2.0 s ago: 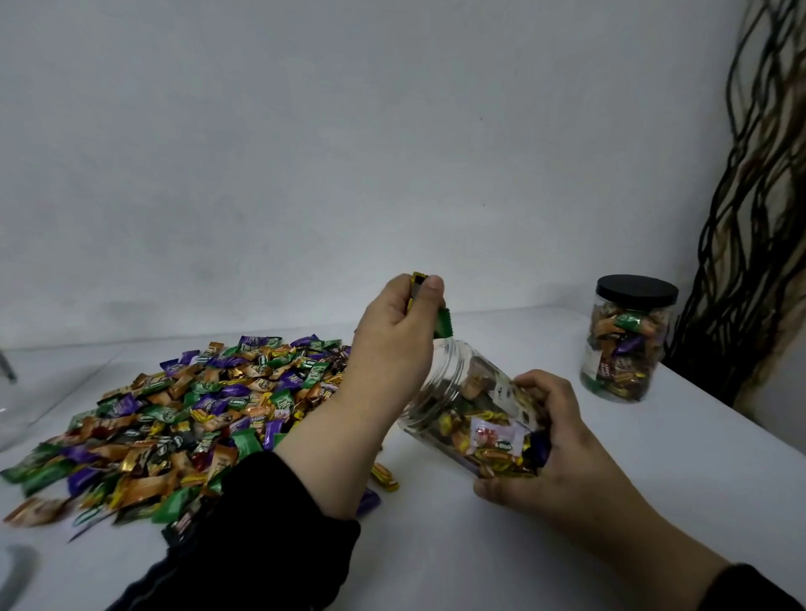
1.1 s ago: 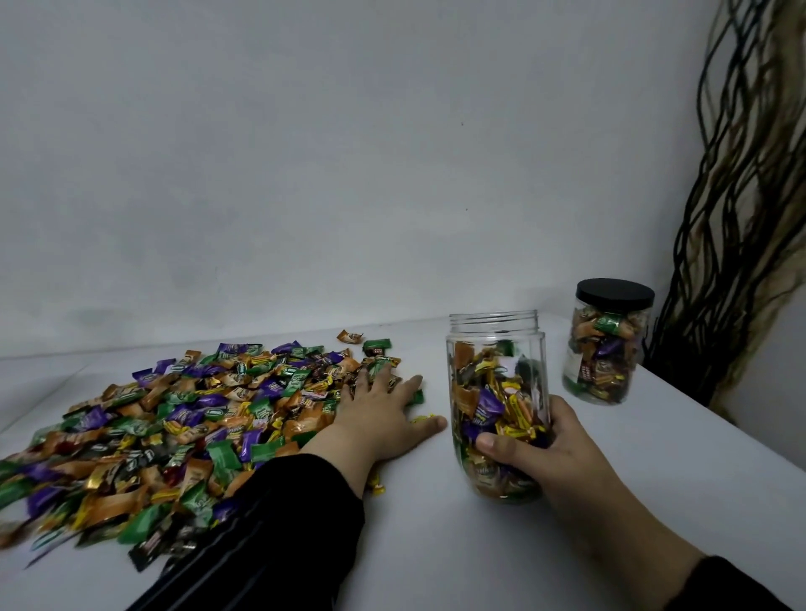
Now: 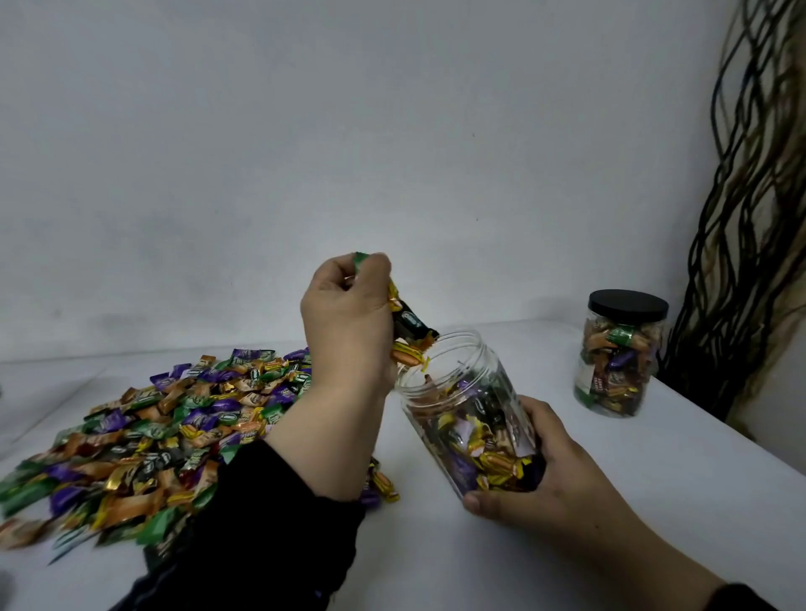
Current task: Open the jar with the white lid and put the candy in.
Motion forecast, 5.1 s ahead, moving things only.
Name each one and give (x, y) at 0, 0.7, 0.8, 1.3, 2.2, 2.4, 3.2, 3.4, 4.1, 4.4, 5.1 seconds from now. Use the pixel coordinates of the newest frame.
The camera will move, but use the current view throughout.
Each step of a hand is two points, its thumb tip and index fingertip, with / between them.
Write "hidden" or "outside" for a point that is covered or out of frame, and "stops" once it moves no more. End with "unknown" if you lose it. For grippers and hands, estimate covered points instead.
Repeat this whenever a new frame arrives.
clear plastic jar (white-lid jar): (472, 422) (500, 419) (507, 418) (499, 433) (454, 431) (452, 432) (492, 424) (501, 413) (485, 427) (478, 426) (467, 422)
handful of wrapped candies: hidden hidden hidden hidden (346, 310) (377, 313) hidden hidden hidden hidden hidden
left hand: (380, 261)/(378, 270) (449, 291)/(473, 316) (416, 302)/(439, 318) (390, 468)/(366, 446) (300, 247)/(328, 290) (338, 254)/(360, 293) (470, 370)/(485, 344) (456, 346)/(467, 299) (393, 492)/(391, 446) (383, 437)/(353, 446) (376, 217)/(400, 267)
right hand: (468, 507)/(492, 401) (489, 484)/(503, 409) (496, 479)/(505, 411) (488, 492)/(495, 418) (453, 529)/(481, 407) (447, 530)/(477, 409) (479, 481)/(492, 409) (489, 476)/(488, 402) (471, 507)/(505, 409) (466, 510)/(501, 410) (452, 518)/(489, 405)

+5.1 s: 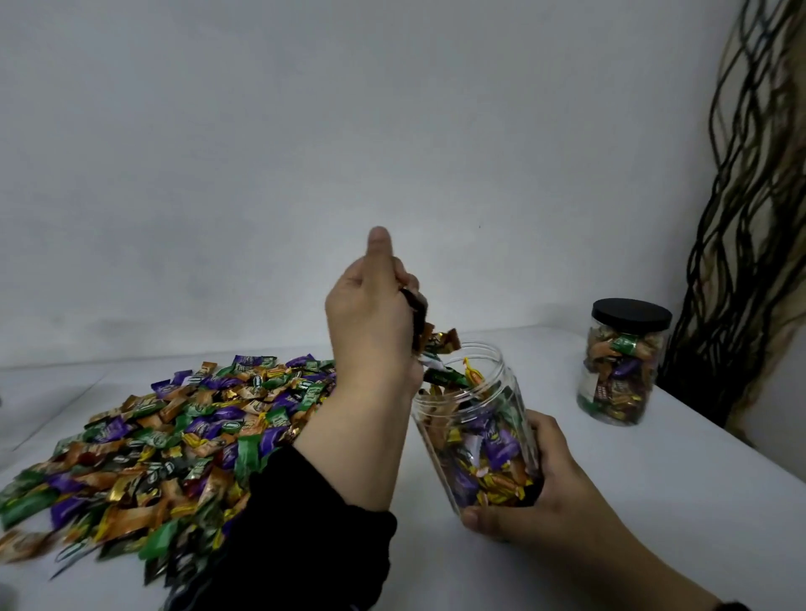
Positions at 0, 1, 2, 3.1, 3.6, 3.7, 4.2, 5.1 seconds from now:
clear plastic jar (white-lid jar): (477, 432) (516, 432) (436, 453) (384, 452) (407, 448) (410, 448) (415, 451) (412, 458)
left hand: (389, 229)/(413, 278) (474, 365)/(524, 321) (347, 479)/(324, 471) (300, 276)/(371, 314) (332, 371)/(359, 385) (329, 437)/(336, 438) (342, 474)/(328, 462) (451, 322)/(438, 349)
right hand: (465, 530)/(498, 415) (497, 497)/(515, 415) (399, 537)/(461, 430) (346, 557)/(407, 435) (373, 539)/(422, 437) (376, 547)/(425, 436) (376, 540)/(426, 437) (368, 549)/(419, 435)

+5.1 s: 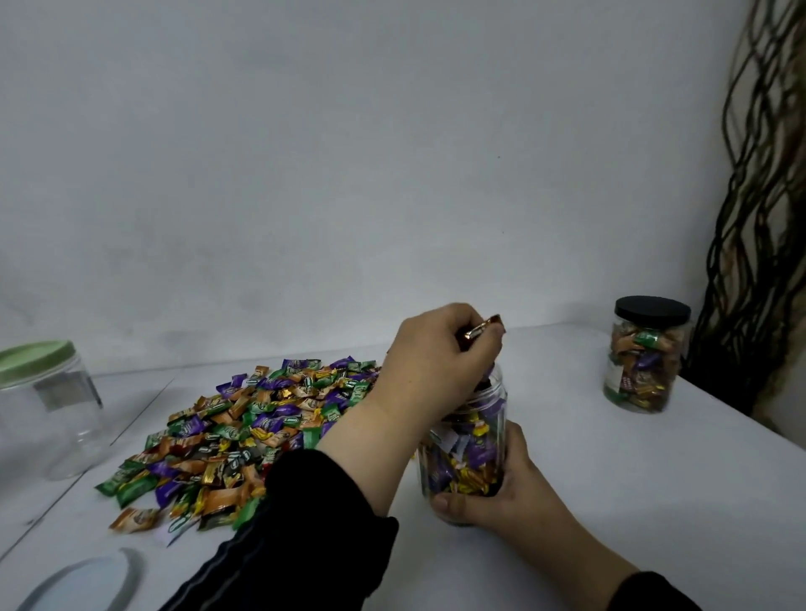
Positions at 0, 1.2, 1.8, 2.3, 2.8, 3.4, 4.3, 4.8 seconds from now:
clear plastic jar (white-lid jar): (463, 441) (425, 494) (414, 505) (395, 503) (387, 478) (383, 455) (381, 473) (385, 454)
white jar lid: (76, 587) hidden (103, 583) (287, 426) (341, 411) (321, 407) (286, 400) (286, 398)
left hand: (496, 323)/(485, 347) (163, 598)/(144, 517) (150, 577)/(80, 535) (338, 453)/(313, 358) (379, 429)/(353, 355) (319, 368)/(338, 405) (338, 445)/(340, 355) (345, 423)/(334, 346)
right hand: (435, 513)/(467, 422) (378, 575)/(446, 478) (362, 590)/(440, 488) (352, 599)/(420, 470) (360, 565)/(404, 449) (403, 516)/(414, 427) (418, 463)/(410, 439) (422, 451)/(406, 439)

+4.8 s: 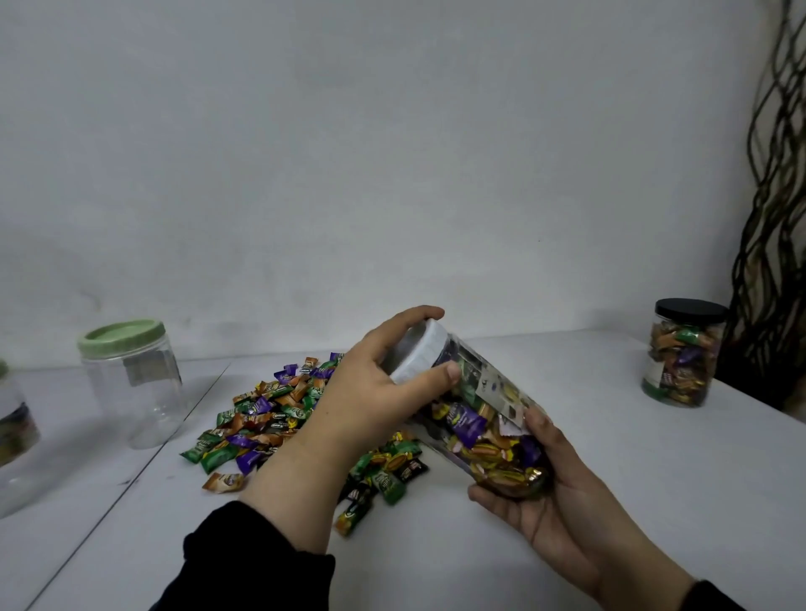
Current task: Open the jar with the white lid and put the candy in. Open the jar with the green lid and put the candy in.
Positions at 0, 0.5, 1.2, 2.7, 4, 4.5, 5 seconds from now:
clear plastic jar (white-lid jar): (476, 416) (465, 425) (489, 425) (512, 435) (696, 392) (710, 373) (654, 403)
white jar lid: (417, 352) (423, 354) (431, 356) (445, 372) (705, 337) (720, 324) (724, 339)
left hand: (466, 374)/(447, 313) (413, 330)/(422, 366) (458, 353)/(457, 313) (469, 346)/(448, 329) (518, 521)/(490, 454) (520, 520)/(490, 452) (376, 491)/(379, 500)
right hand: (521, 406)/(487, 407) (466, 513)/(528, 404) (518, 406)/(475, 420) (548, 401)/(515, 417) (642, 410)/(742, 378) (669, 408)/(768, 409) (412, 533)/(403, 520)

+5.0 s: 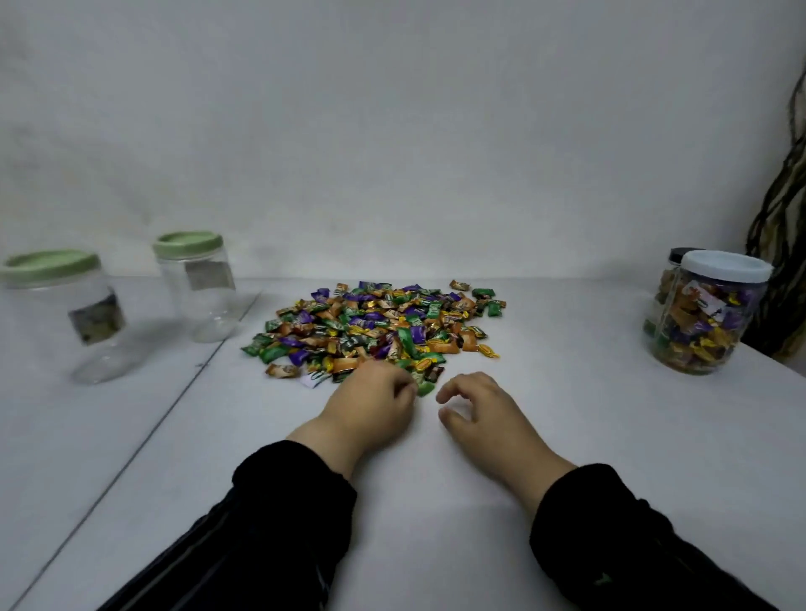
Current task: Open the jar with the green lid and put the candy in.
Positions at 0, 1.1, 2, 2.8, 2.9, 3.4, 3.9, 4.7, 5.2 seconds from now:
clear labelled jar (green-lid jar): (76, 324) (82, 308) (355, 319) (379, 354) (376, 353) (398, 352) (398, 357) (428, 334) (505, 325)
green jar lid: (50, 266) (50, 265) (289, 272) (299, 329) (288, 330) (316, 344) (322, 353) (298, 360) (340, 417)
left hand: (413, 381)/(414, 390) (137, 336)/(46, 338) (390, 353)/(374, 329) (313, 317)/(323, 308) (305, 309)/(325, 316) (345, 383)/(339, 298) (347, 376)/(340, 316) (333, 349)/(317, 368) (383, 417)/(336, 376)
right hand: (442, 411)/(436, 401) (267, 469)/(261, 427) (415, 310)/(373, 320) (409, 315)/(403, 329) (405, 317)/(409, 323) (432, 310)/(417, 333) (432, 312)/(422, 333) (461, 301)/(474, 298) (551, 293)/(548, 317)

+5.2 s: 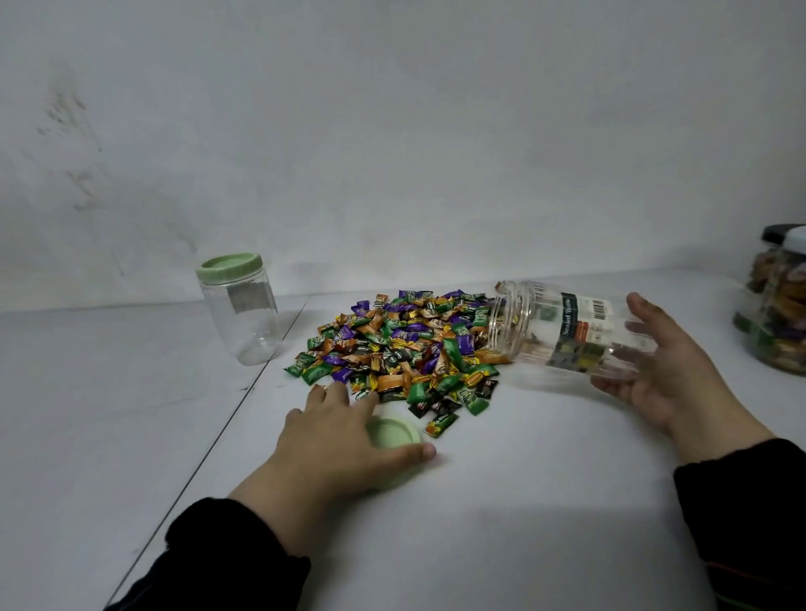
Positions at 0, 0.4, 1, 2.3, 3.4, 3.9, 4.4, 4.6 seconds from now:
clear labelled jar (green-lid jar): (567, 331) (570, 338) (551, 348) (610, 337) (588, 344) (591, 329) (582, 336) (571, 340)
green jar lid: (390, 447) (387, 435) (381, 418) stops
left hand: (437, 445)/(382, 396) (473, 402)/(482, 371) (425, 321)/(424, 312) (485, 364)/(500, 356) (503, 290)/(542, 311) (501, 362)/(497, 351) (467, 303)/(474, 333) (453, 287)/(475, 310)
right hand: (623, 292)/(618, 319) (618, 303)/(616, 333) (595, 307)/(589, 327) (661, 301)/(648, 328) (630, 308)/(614, 327) (641, 298)/(614, 324) (629, 303)/(621, 329) (617, 305)/(608, 330)

